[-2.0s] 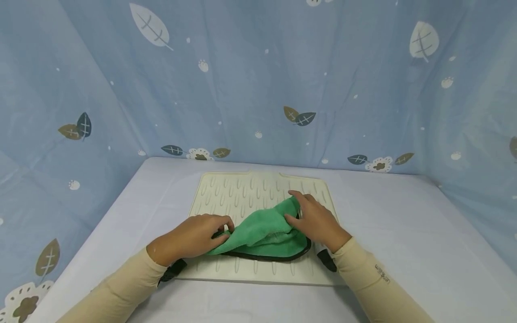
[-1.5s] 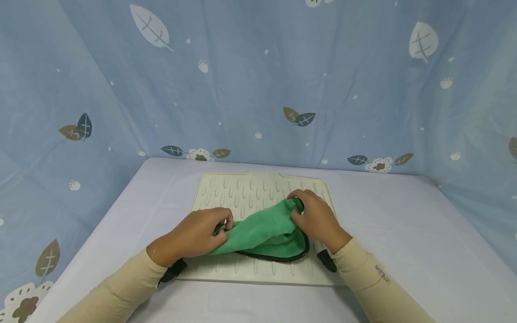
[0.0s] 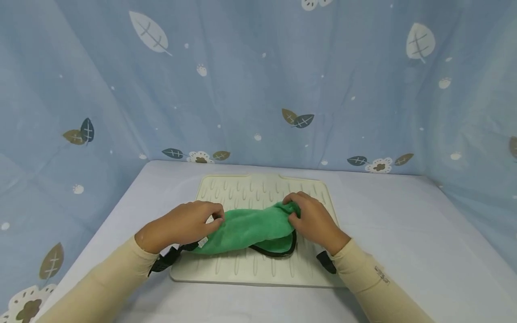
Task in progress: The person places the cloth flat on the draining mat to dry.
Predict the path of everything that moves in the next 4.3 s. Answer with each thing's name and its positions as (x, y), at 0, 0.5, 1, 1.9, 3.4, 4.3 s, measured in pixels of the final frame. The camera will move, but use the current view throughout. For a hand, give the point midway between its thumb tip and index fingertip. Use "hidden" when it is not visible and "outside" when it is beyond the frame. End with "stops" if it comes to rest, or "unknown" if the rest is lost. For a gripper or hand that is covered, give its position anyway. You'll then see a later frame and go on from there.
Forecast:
left hand: (218, 226) (230, 214) (228, 217) (229, 226) (226, 208) (221, 212)
right hand: (285, 210) (282, 211) (282, 212) (273, 218) (277, 213) (281, 216)

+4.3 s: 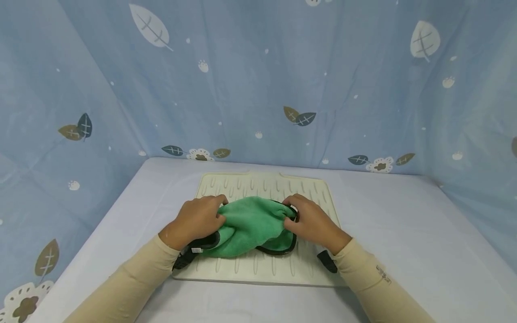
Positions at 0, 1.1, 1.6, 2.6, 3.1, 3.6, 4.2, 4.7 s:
green cloth with black trim: (252, 226) (253, 226) (253, 224) (250, 214) (251, 207) (253, 203) (253, 206) (252, 208)
left hand: (221, 210) (223, 216) (225, 208) (224, 189) (221, 177) (215, 173) (215, 180) (211, 182)
right hand: (282, 214) (288, 219) (287, 206) (299, 184) (297, 173) (303, 167) (301, 171) (288, 190)

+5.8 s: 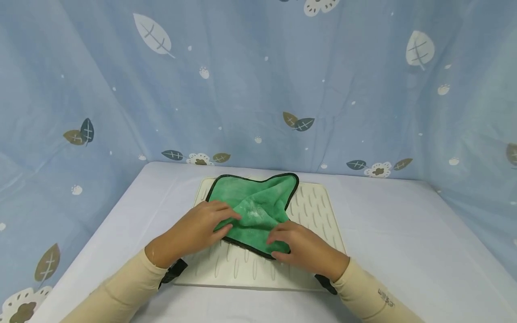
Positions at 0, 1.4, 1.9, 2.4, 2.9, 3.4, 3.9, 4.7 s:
left hand: (233, 226) (232, 241) (232, 243) (231, 240) (232, 235) (234, 232) (236, 238) (234, 258)
right hand: (269, 253) (288, 242) (295, 241) (296, 242) (278, 251) (275, 252) (282, 250) (291, 261)

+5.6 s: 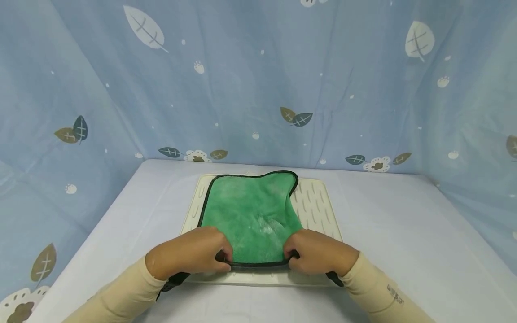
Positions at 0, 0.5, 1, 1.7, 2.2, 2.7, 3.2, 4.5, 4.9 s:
right hand: (296, 264) (295, 268) (293, 265) (300, 225) (302, 234) (303, 238) (311, 241) (298, 221) (300, 204)

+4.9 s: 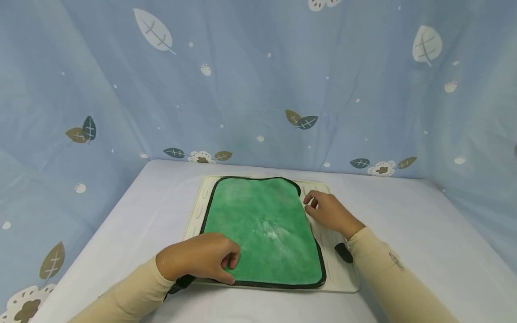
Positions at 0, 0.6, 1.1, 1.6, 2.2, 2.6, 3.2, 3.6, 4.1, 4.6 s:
right hand: (304, 207) (299, 196) (300, 194) (301, 187) (303, 187) (302, 192) (286, 222) (278, 256) (281, 262) unknown

